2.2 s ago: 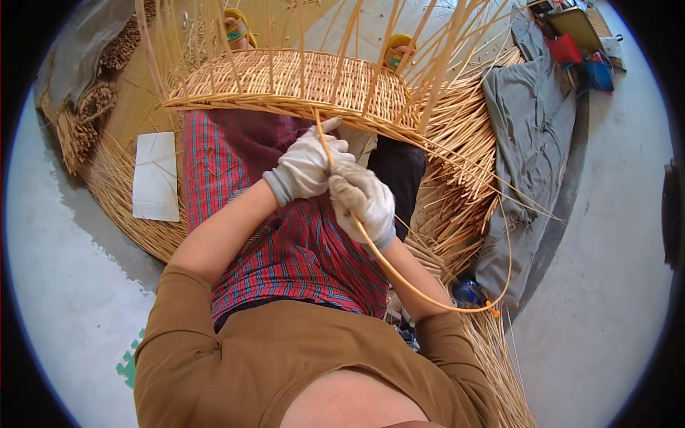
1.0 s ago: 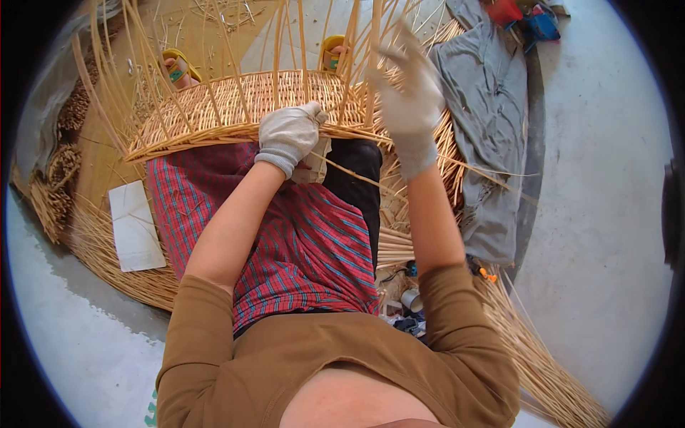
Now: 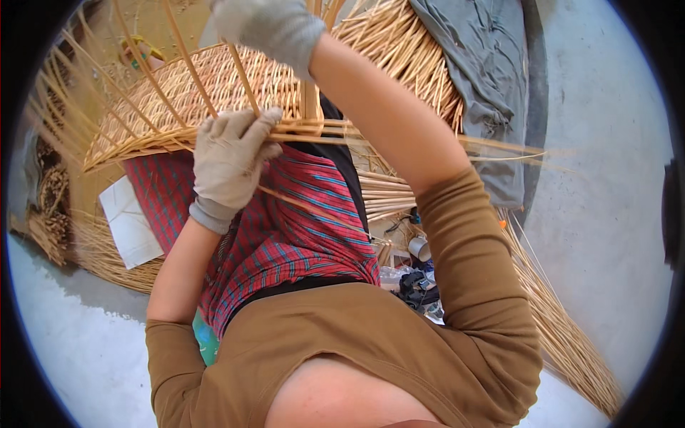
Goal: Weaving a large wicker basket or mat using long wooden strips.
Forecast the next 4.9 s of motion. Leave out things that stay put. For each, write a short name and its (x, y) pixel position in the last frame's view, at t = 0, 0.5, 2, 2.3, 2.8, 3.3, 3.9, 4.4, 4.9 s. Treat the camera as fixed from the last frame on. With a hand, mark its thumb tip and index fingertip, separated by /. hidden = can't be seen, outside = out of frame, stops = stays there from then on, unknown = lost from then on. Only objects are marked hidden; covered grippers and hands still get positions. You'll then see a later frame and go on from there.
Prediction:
unfinished wicker basket: (209, 96) (179, 112) (172, 126) (186, 115) (189, 120) (196, 112) (206, 107) (221, 135) (234, 62)
long thin wicker strip: (476, 141) (443, 157) (434, 173) (431, 162) (444, 188) (460, 194) hidden hidden hidden
left hand: (260, 141)/(276, 112) (286, 144)/(269, 96) (290, 98)/(291, 84) (293, 106)/(304, 94) (287, 103)/(292, 103) (294, 160)/(298, 125) (287, 161)/(292, 137) (299, 226)/(294, 216) (181, 155)/(174, 129)
right hand: (219, 6)/outside (300, 34)/outside (298, 143)/(310, 119) (304, 140)/(309, 118) (314, 149)/(316, 129) (330, 176)/(317, 145) (323, 134)/(331, 60) (331, 150)/(342, 113) (250, 142)/(239, 108)

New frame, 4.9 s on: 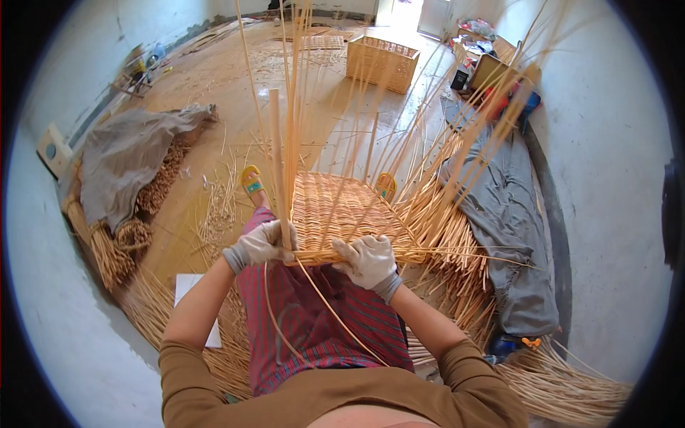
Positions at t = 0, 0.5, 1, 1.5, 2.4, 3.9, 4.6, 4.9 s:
unfinished wicker basket: (337, 214) (316, 209) (324, 217) (313, 221) stops
left hand: (291, 259)/(293, 241) (277, 242)/(278, 233) (291, 247)/(284, 239) (281, 235)/(285, 232) (287, 232)/(290, 228) (289, 231)/(288, 231) (296, 229)/(293, 229) (295, 226)/(293, 228)
right hand: (337, 265)/(337, 241) (296, 236)/(291, 211) (259, 187)/(258, 183) (334, 159)/(328, 154) (295, 186)/(293, 160) (343, 211)/(354, 211) (343, 222)/(345, 200) (317, 195)/(320, 172)

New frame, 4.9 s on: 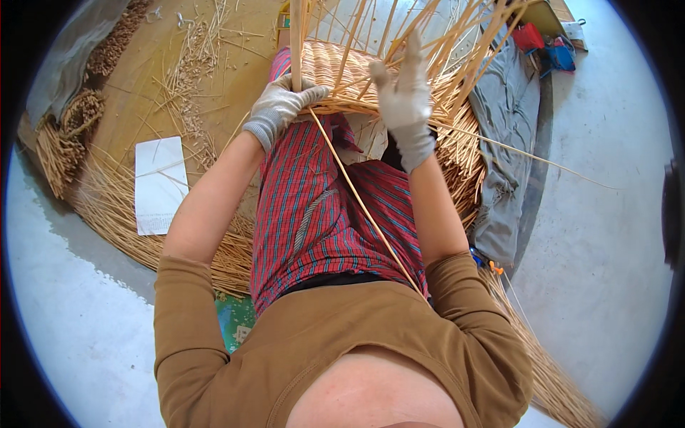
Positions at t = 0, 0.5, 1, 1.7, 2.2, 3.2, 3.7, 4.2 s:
left hand: (325, 83)/(317, 84) (286, 73)/(312, 83) (300, 102)/(310, 97) (291, 98)/(301, 93) (297, 99)/(303, 92) (322, 134)/(317, 121) (322, 123)/(319, 118) (304, 115)/(300, 117)
right hand: (381, 55)/(398, 30) (343, 121)/(381, 78) (363, 108)/(380, 70) (294, 33)/(291, 53) (324, 15)/(309, 28) (388, 40)/(377, 60) (384, 49)/(377, 60) (371, 64)/(367, 73)

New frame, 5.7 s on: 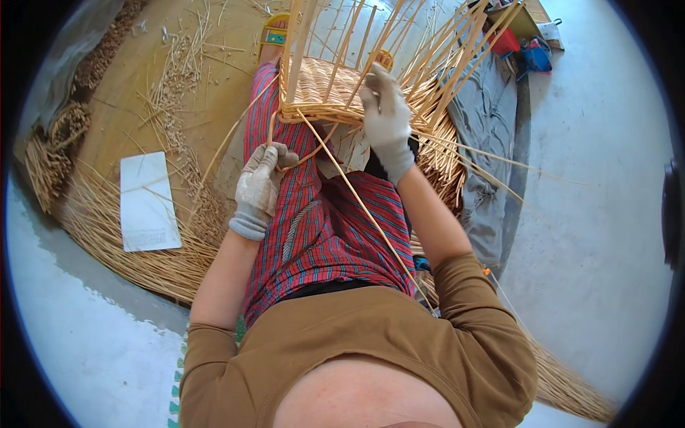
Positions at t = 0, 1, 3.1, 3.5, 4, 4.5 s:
unfinished wicker basket: (334, 94) (395, 117) (332, 97) (330, 95) (375, 108) (377, 106)
bent wicker strip: (274, 160) (390, 175) (402, 150) (416, 196) (388, 228) (388, 228)
left hand: (273, 150)/(282, 149) (369, 125)/(386, 101) (398, 113)/(375, 117) (375, 103)/(371, 94) (380, 124)/(396, 115) (370, 142)/(387, 125)
right hand: (363, 88)/(361, 80) (381, 204)/(377, 196) (411, 147)/(394, 155) (438, 208)/(414, 213) (392, 230)/(389, 225) (367, 164)/(365, 160)

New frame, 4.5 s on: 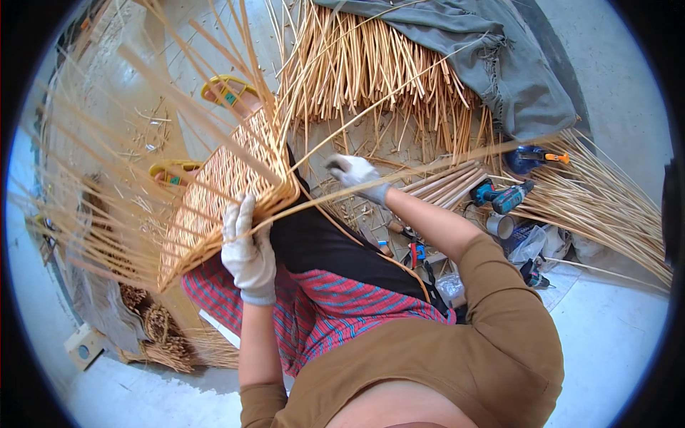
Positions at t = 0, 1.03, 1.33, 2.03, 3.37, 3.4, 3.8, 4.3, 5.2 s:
unfinished wicker basket: (223, 198) (228, 192) (216, 201) (207, 203) (216, 205) (215, 204) (214, 202) (220, 198) (225, 190)
long thick wicker strip: hidden (320, 176) (344, 143) (513, 253) (409, 159) (407, 158) (417, 164) (457, 175) (439, 226)
left hand: (262, 219)/(248, 198) (279, 196)/(263, 175) (273, 189)/(253, 163) (295, 181)/(275, 148) (291, 171)/(270, 141) (291, 170)/(271, 140) (293, 168)/(274, 138) (295, 155)/(286, 145) (326, 156)/(313, 117)
right hand: (330, 171)/(327, 165) (324, 194)/(319, 183) (384, 172)/(380, 168) (459, 290)/(488, 285) (356, 158)/(351, 152) (356, 160)/(351, 154) (360, 149)/(357, 142) (356, 157)/(355, 147) (359, 182)/(365, 167)

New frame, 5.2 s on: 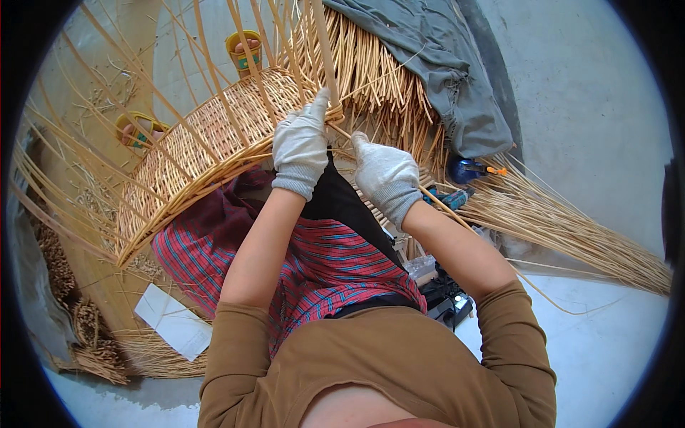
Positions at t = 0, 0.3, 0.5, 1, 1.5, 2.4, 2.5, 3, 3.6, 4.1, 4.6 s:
unfinished wicker basket: (214, 150) (217, 153) (219, 148) (220, 148) (219, 148) (224, 144) (218, 148) (232, 156) (225, 151) (250, 194) (274, 224)
long thick wicker strip: (426, 194) (423, 194) (420, 181) (423, 188) (456, 218) (436, 206) (416, 215) (411, 249) (376, 259) (369, 323) (362, 333)
left hand: (327, 133)/(328, 96) (327, 128)/(328, 107) (325, 122)/(323, 105) (342, 138)/(354, 124) (345, 133)/(345, 126) (311, 110)/(316, 75) (304, 113)/(310, 77) (302, 135)/(304, 86) (320, 136)/(298, 102) (351, 235)/(328, 204) (331, 283)/(309, 242)
right hand: (363, 156)/(365, 145) (354, 151)/(356, 145) (340, 136)/(344, 132) (356, 149)/(354, 146) (353, 151)/(351, 147) (386, 194)/(382, 180) (387, 161)/(382, 152) (341, 131)/(335, 109) (311, 137)/(304, 120) (332, 142)/(333, 108) (377, 167)/(382, 150)

